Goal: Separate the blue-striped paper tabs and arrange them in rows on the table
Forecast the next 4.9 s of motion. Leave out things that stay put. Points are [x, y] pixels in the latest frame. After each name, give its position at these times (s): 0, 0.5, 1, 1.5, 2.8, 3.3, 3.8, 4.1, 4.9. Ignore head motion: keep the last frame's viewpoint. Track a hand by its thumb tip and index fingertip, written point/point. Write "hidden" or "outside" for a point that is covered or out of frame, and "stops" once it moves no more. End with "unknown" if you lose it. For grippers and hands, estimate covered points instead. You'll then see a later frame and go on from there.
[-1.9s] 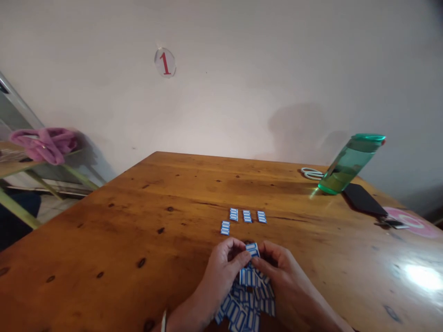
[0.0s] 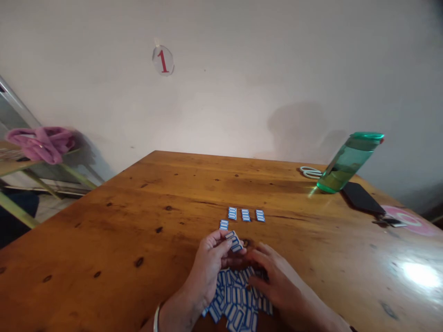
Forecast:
small stack of blue-striped paper tabs: [235, 242] [237, 257] [249, 252] [235, 245] [246, 251] [246, 246] [250, 246] [250, 245] [232, 236]
left hand: [238, 239]/[238, 239] [240, 247]/[236, 235] [252, 253]/[250, 244] [241, 241]/[239, 243] [251, 253]/[247, 250] [251, 253]/[254, 246] [252, 255]/[258, 243] [255, 252]/[261, 247] [234, 232]/[237, 235]
right hand: [254, 274]/[242, 267] [255, 264]/[246, 263] [253, 250]/[257, 264] [278, 281]/[264, 270] [249, 252]/[258, 263] [250, 254]/[259, 264] [253, 253]/[262, 264] [253, 254]/[262, 265] [255, 278]/[249, 274]

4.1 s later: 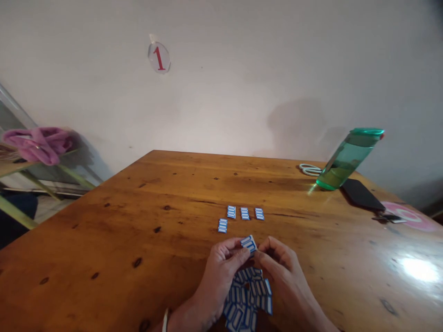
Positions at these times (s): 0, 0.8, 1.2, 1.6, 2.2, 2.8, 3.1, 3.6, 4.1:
small stack of blue-striped paper tabs: [248, 244] [231, 235] [229, 235] [227, 233] [215, 223] [212, 221] [213, 223] stops
pile of blue-striped paper tabs: [244, 299] [244, 299] [244, 299] [244, 299] [244, 299] [229, 305] [236, 304] [236, 318] [235, 311]
left hand: [254, 251]/[260, 246] [233, 231]/[236, 234] [233, 231]/[235, 234] [232, 231]/[233, 233] [217, 220]/[218, 221] stops
right hand: [252, 253]/[261, 263] [255, 277]/[249, 272] [257, 279]/[246, 271] [260, 266]/[254, 271] [258, 265]/[252, 267] [234, 288]/[225, 284] [244, 265]/[237, 269] [250, 287]/[243, 284] [252, 300]/[244, 293]

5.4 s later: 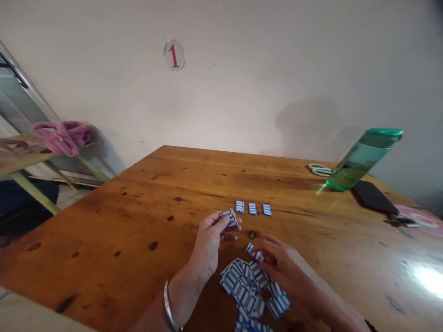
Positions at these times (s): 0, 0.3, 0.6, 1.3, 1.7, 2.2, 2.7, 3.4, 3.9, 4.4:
small stack of blue-striped paper tabs: [230, 219] [233, 221] [237, 224] [251, 235] [253, 233] [253, 235] [238, 223] stops
left hand: [232, 216]/[234, 217] [236, 219]/[238, 219] [241, 222]/[242, 223] [256, 232]/[255, 234] [258, 233]/[257, 232] [260, 234]/[259, 233] [242, 221]/[243, 221] stops
right hand: [261, 261]/[251, 256] [265, 277]/[253, 270] [260, 261]/[265, 269] [255, 243]/[263, 254] [258, 239]/[265, 252] [255, 242]/[262, 254] [261, 252]/[261, 261] [254, 275]/[250, 269] [260, 275]/[252, 269] [256, 243]/[261, 258]

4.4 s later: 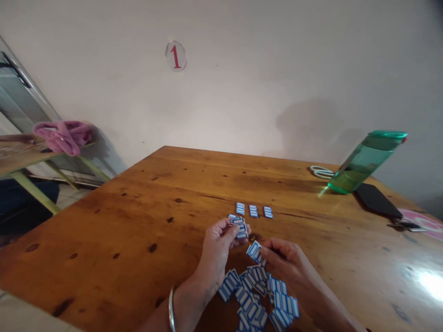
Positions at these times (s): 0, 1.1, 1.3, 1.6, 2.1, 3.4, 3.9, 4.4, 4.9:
small stack of blue-striped paper tabs: [239, 228] [255, 240] [256, 239] [257, 237] [257, 236] [248, 234] [239, 227] stops
left hand: [243, 223]/[244, 225] [260, 237]/[254, 242] [258, 236]/[260, 242] [257, 234]/[259, 240] [257, 235]/[260, 237] [255, 232]/[259, 235] [244, 223]/[247, 226] stops
right hand: [257, 247]/[262, 262] [260, 242]/[263, 251] [263, 242]/[265, 247] [265, 240]/[268, 245] [264, 237]/[265, 245] [262, 240]/[263, 245] [263, 273]/[255, 266] [263, 274]/[256, 271] [263, 274]/[257, 276]

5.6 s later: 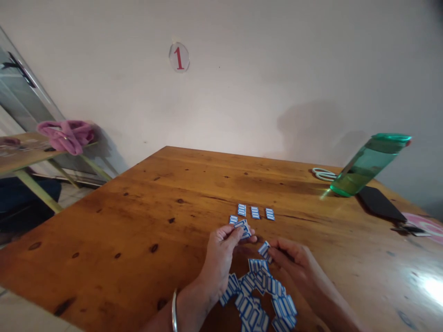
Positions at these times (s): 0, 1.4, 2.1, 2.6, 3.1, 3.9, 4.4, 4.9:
small stack of blue-striped paper tabs: [244, 229] [261, 248] [254, 248] [256, 248] [257, 245] [257, 246] [265, 240] [258, 246]
left hand: [248, 227]/[251, 228] [265, 254]/[265, 269] [248, 252]/[255, 256] [242, 251]/[252, 241] [243, 264]/[249, 231] [243, 263]/[246, 231] [255, 247]/[254, 236] [257, 246]/[254, 247]
right hand: [265, 248]/[266, 262] [262, 247]/[263, 250] [264, 251]/[257, 253] [265, 251]/[258, 252] [265, 246]/[260, 250] [264, 246]/[259, 251] [263, 240]/[265, 248] [265, 240]/[262, 248]

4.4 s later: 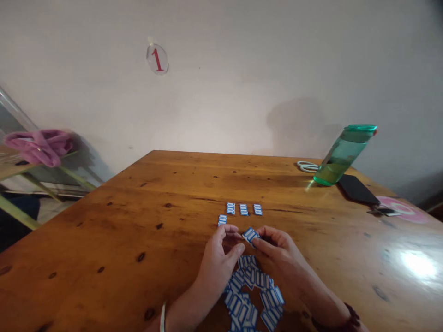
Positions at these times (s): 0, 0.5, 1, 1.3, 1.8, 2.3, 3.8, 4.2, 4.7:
small stack of blue-striped paper tabs: [251, 236] [245, 243] [245, 244] [246, 242] [250, 241] [249, 242] [250, 242] [251, 238] [247, 240]
left hand: [242, 245]/[241, 233] [244, 243]/[241, 245] [244, 249]/[242, 250] [245, 245]/[244, 247] [236, 252]/[233, 225] [245, 275]/[236, 237] [249, 280]/[242, 236] [240, 246]/[236, 227] [246, 244]/[243, 244]
right hand: [250, 237]/[252, 244] [250, 237]/[249, 244] [246, 245]/[251, 250] [246, 247]/[247, 251] [258, 242]/[254, 246] [253, 243]/[249, 246] [254, 243]/[248, 246] [251, 238]/[251, 246] [246, 243]/[246, 248]

